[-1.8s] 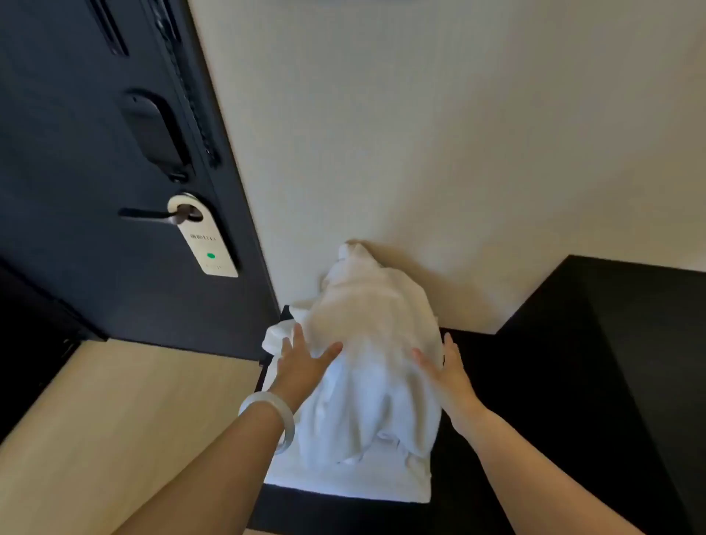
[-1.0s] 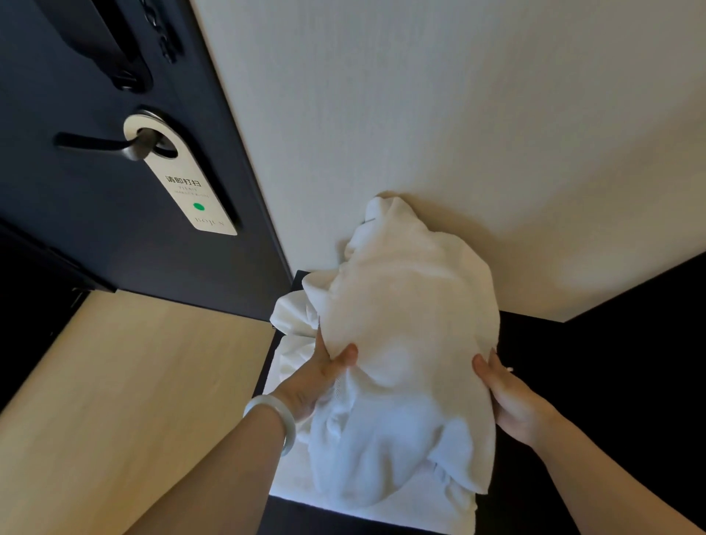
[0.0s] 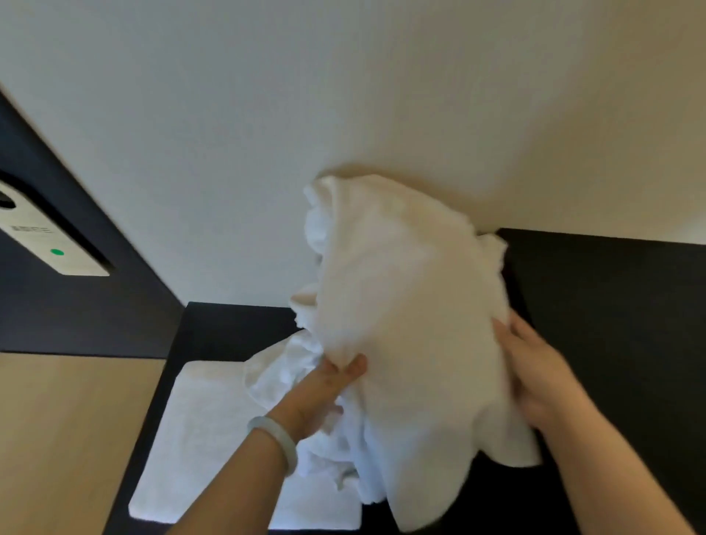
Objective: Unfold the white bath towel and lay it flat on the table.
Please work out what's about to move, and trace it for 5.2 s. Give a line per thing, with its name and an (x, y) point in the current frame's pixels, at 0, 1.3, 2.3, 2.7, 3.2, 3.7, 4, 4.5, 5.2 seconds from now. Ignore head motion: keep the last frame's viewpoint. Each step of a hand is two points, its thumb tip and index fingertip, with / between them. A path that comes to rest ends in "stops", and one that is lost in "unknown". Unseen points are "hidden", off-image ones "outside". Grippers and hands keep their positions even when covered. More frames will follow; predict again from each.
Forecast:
white bath towel: (417, 336) (393, 362) (391, 354) (379, 367) (394, 374) (517, 324) (576, 238) outside outside
crumpled white cloth: (296, 375) (276, 360) stops
folded white towel: (226, 447) (231, 452) (199, 451) (204, 424) stops
left hand: (369, 353)/(354, 342) (265, 457)/(248, 406) (220, 458)/(201, 415) (303, 386)/(288, 354) (347, 341)/(347, 350) (533, 368)/(452, 238) (526, 256)/(503, 199) unknown
right hand: (489, 317)/(495, 300) (340, 380)/(355, 337) (340, 399)/(329, 352) (389, 365)/(412, 329) (437, 365)/(443, 373) outside/(699, 139) outside outside outside

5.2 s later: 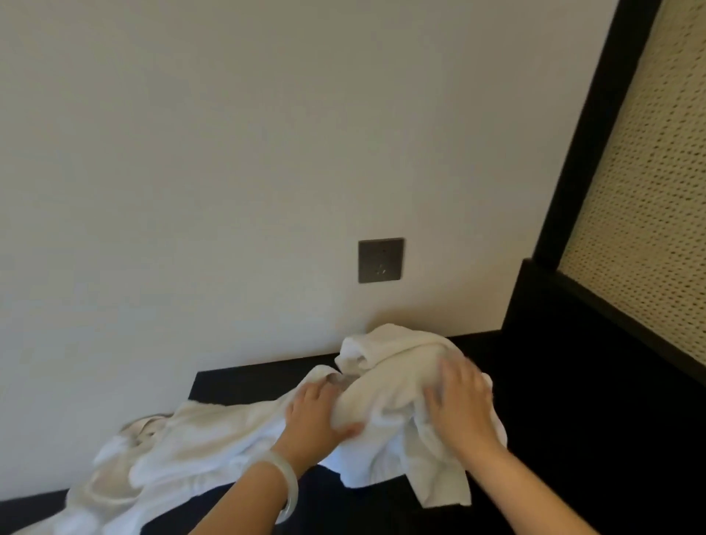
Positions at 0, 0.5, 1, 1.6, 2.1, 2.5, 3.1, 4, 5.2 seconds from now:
white bath towel: (375, 414) (379, 409) (371, 415) (386, 402) (346, 408) (373, 402) (359, 397) (401, 403) (384, 435)
left hand: (363, 419)/(341, 378) (352, 432)/(314, 381) (313, 408)/(307, 421) (293, 335)/(288, 352) (231, 369)/(239, 377) (242, 353)/(245, 362) (225, 305)/(228, 323) (403, 305)/(394, 315) (353, 436)/(352, 451)
right hand: (424, 383)/(446, 349) (457, 369)/(449, 360) (408, 383)/(409, 372) (529, 360)/(525, 355) (396, 329)/(400, 337) (472, 292)/(469, 295) (449, 345)/(450, 322) (399, 258)/(401, 270) (431, 402)/(411, 358)

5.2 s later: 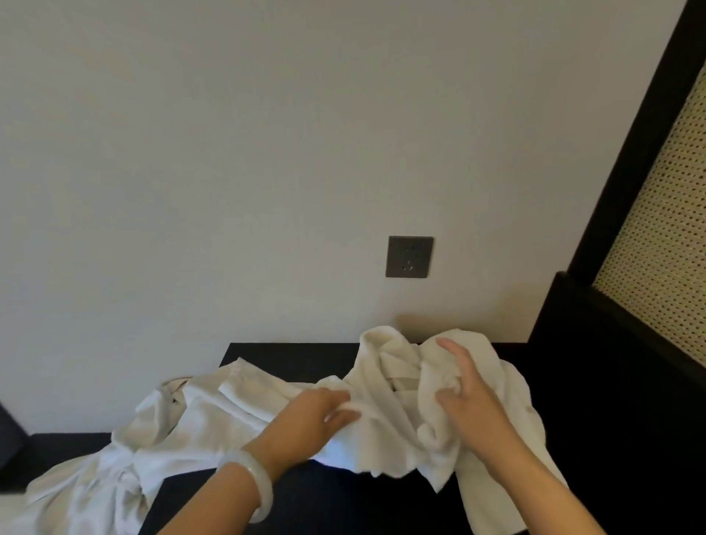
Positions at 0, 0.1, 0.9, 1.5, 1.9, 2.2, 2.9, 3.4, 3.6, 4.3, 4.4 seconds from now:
white bath towel: (392, 414) (383, 406) (374, 408) (422, 413) (416, 407) (406, 423) (464, 492) (489, 497) (488, 502) (516, 474) (508, 400)
left hand: (363, 411)/(360, 425) (365, 371)/(365, 390) (293, 409)/(295, 418) (403, 365)/(409, 395) (436, 433)/(449, 444) (460, 478)/(453, 468) (465, 469)/(453, 448) (503, 407)/(501, 410) (507, 412)/(520, 423) (489, 349)/(481, 355) (458, 286)/(452, 292)
right hand: (441, 390)/(425, 346) (394, 403)/(383, 356) (419, 326)/(418, 312) (453, 392)/(446, 389) (478, 495)/(460, 463) (534, 523)/(516, 516) outside outside outside outside outside

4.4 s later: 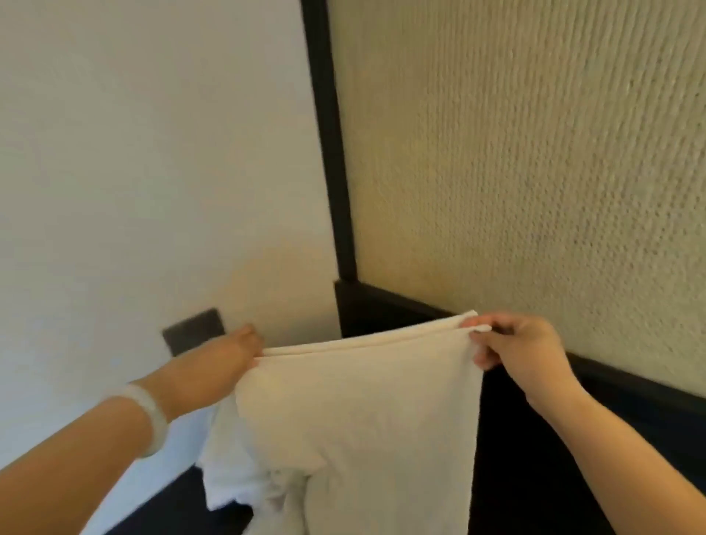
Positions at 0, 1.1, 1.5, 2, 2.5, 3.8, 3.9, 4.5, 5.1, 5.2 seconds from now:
white bath towel: (353, 430) (234, 374) (241, 380) (134, 190) (18, 35) (243, 472) (237, 500) outside outside outside
left hand: (264, 353)/(261, 360) (23, 438)/(68, 421) (59, 477)/(79, 483) outside outside outside outside outside outside outside
right hand: (480, 334)/(465, 330) (267, 167)/(274, 146) (275, 184)/(282, 171) (305, 39)/(304, 23) outside (353, 363)/(350, 356) (372, 404)/(369, 395) (448, 498)/(444, 482) (455, 494)/(468, 483) (460, 497)/(476, 483)

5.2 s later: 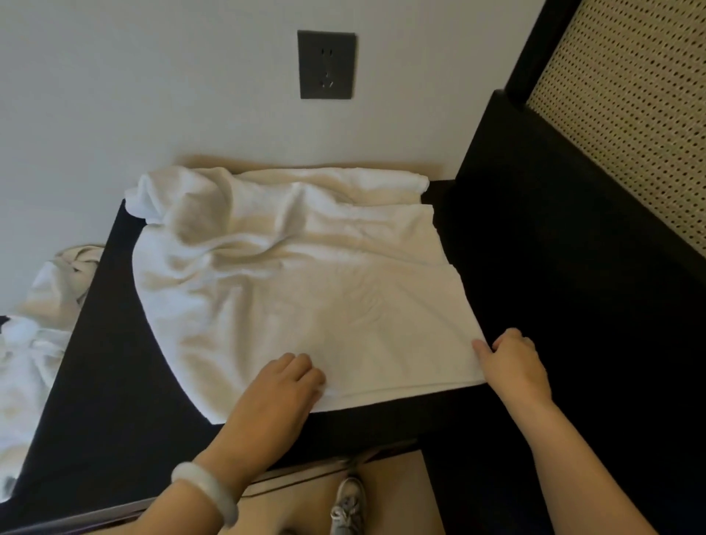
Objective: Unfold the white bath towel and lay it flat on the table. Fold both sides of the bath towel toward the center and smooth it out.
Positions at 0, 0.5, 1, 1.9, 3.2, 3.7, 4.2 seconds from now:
white bath towel: (309, 292) (310, 291) (318, 296) (342, 301) (307, 310) (287, 315) (283, 313)
left hand: (324, 397)/(327, 394) (340, 419)/(344, 415) (363, 429)/(386, 415) (283, 390)/(232, 338) (72, 409)/(55, 377) (36, 471)/(40, 460) (200, 414)/(195, 361)
right hand: (477, 340)/(500, 344) (485, 351)/(498, 369) (497, 361)/(508, 373) (455, 332)/(462, 308) (340, 334)/(343, 301) (335, 351)/(337, 329) (320, 354)/(320, 313)

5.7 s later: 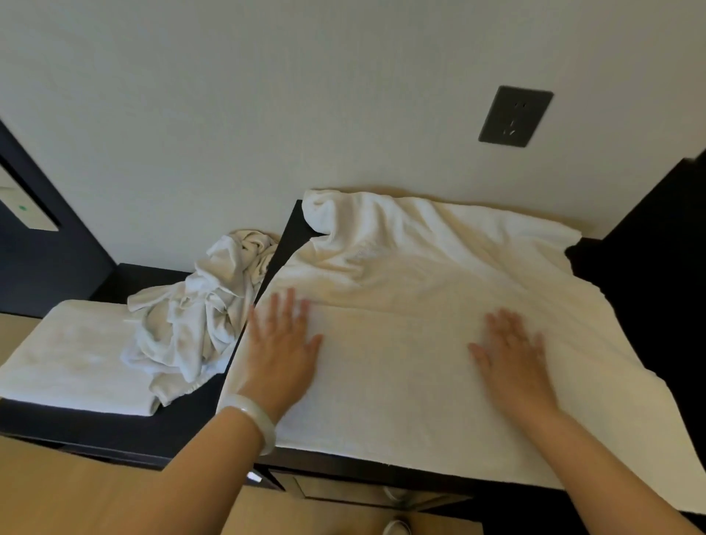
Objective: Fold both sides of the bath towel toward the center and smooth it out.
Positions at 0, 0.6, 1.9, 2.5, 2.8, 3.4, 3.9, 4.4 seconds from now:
white bath towel: (441, 342) (437, 346) (434, 306) (444, 314) (437, 312) (441, 309) (444, 310) (440, 316)
left hand: (317, 330)/(301, 292) (354, 401)/(347, 361) (404, 329)/(394, 306) (445, 309)/(422, 301) (459, 311)/(439, 302) stops
right hand: (475, 342)/(491, 313) (439, 400)/(443, 374) (419, 312)/(422, 286) (535, 323)/(525, 304) (616, 343)/(623, 339) (606, 332)/(598, 330) (612, 324)/(608, 331) (630, 345)/(636, 332)

